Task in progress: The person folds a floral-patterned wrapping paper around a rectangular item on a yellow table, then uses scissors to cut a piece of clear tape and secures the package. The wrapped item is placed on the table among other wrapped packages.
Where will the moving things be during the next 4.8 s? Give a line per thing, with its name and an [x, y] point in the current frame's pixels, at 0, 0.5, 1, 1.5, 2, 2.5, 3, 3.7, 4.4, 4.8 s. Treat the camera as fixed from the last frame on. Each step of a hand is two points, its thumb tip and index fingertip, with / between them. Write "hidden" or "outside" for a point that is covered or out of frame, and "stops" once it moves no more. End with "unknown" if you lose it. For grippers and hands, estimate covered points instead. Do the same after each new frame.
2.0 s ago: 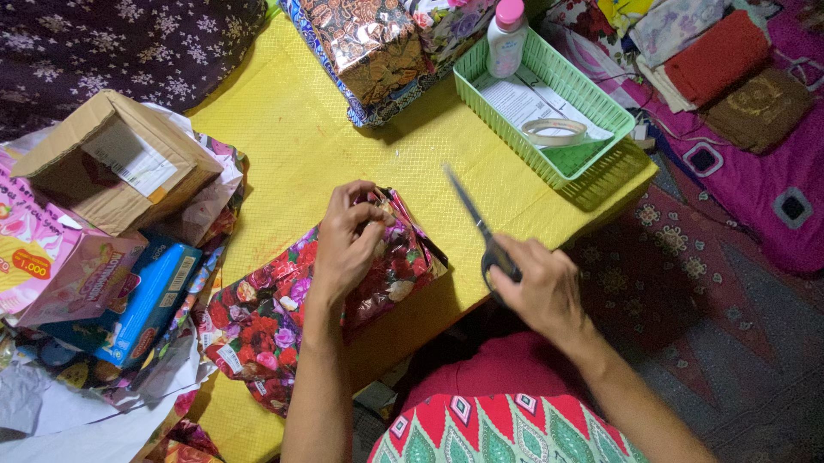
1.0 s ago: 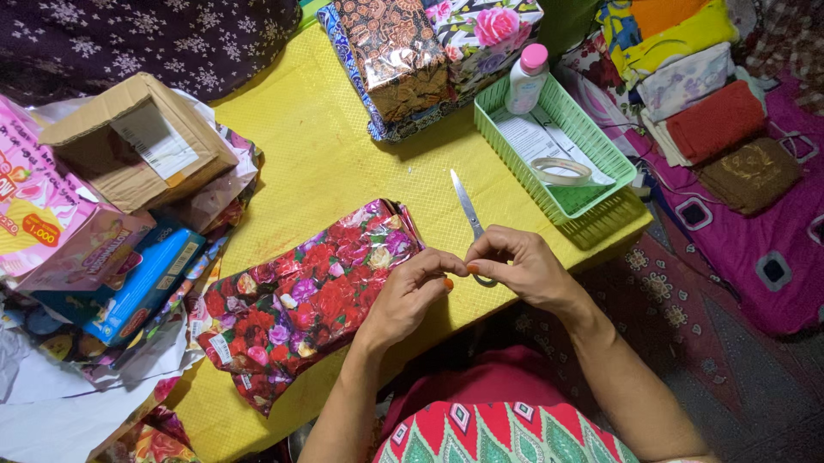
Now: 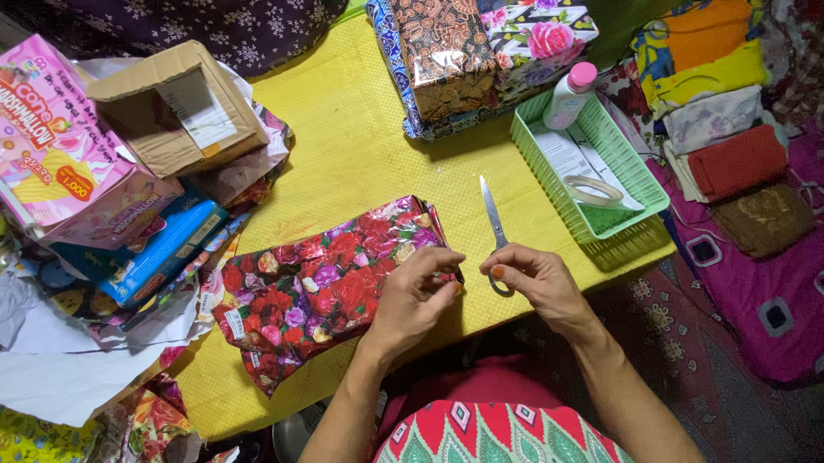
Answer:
left hand: [454, 283]/[459, 257] [457, 287]/[463, 278] [456, 322]/[469, 300] [405, 287]/[421, 261] [422, 303]/[429, 256] [487, 326]/[485, 307] [547, 344]/[551, 324] [626, 362]/[622, 349] [577, 342]/[576, 328] [553, 344]/[558, 321]
right hand: [495, 272]/[486, 271] [500, 264]/[481, 257] [482, 266]/[483, 264] [458, 249]/[446, 225] [452, 302]/[450, 293] [507, 318]/[505, 310] [575, 348]/[575, 337] [677, 343]/[674, 337] [605, 353]/[591, 337] [583, 325]/[577, 318]

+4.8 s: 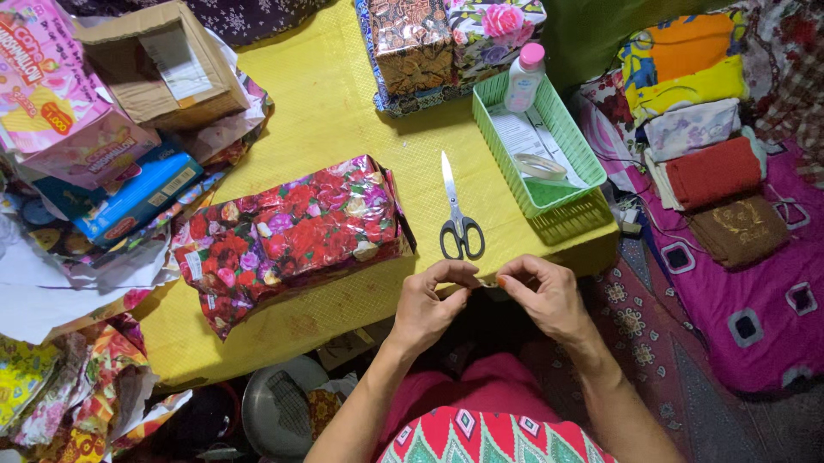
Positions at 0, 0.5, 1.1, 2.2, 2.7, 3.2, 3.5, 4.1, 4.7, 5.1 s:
left hand: [467, 291]/[474, 270] [491, 303]/[495, 290] [511, 311]/[508, 305] [446, 299]/[456, 282] [406, 258]/[409, 231] [406, 260]/[411, 228] [435, 235]/[443, 219] [508, 203]/[512, 177] [512, 201]/[518, 185] [516, 198]/[522, 181]
right hand: [502, 280]/[498, 274] [509, 308]/[509, 290] [551, 292]/[545, 272] [474, 276]/[464, 264] [436, 271]/[429, 251] [440, 244]/[439, 235] [529, 209]/[534, 203] [534, 205]/[539, 196] [550, 182]/[555, 172] [538, 189]/[541, 181]

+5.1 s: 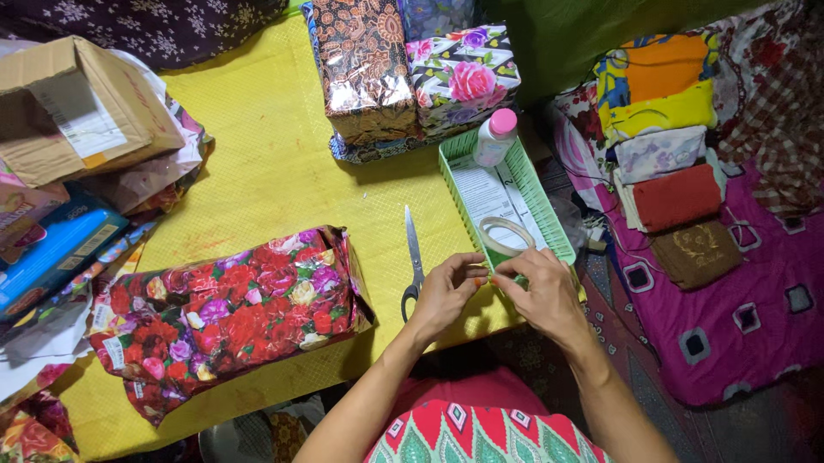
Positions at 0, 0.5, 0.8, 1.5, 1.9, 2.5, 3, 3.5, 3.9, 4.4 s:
black-handled scissors: [417, 271] [417, 271] [417, 271] [417, 271] [417, 271] [417, 271] [417, 271] [416, 284] [428, 284] [500, 327]
roll of clear tape: [506, 237] [506, 236] [509, 231] [510, 222] [508, 222] [503, 228] [489, 214] stops
left hand: [476, 279]/[483, 258] [464, 264]/[469, 248] [471, 250]/[468, 240] [471, 248]/[471, 233] [464, 241]/[467, 235] [441, 248]/[443, 254] [430, 243]/[428, 254] stops
right hand: [499, 280]/[502, 269] [519, 265]/[515, 247] [502, 254]/[503, 244] [502, 252]/[502, 241] [496, 256]/[495, 246] [503, 234]/[505, 225] [479, 222]/[482, 210] [422, 311]/[435, 297] [428, 315]/[438, 294] [499, 354]/[492, 325]

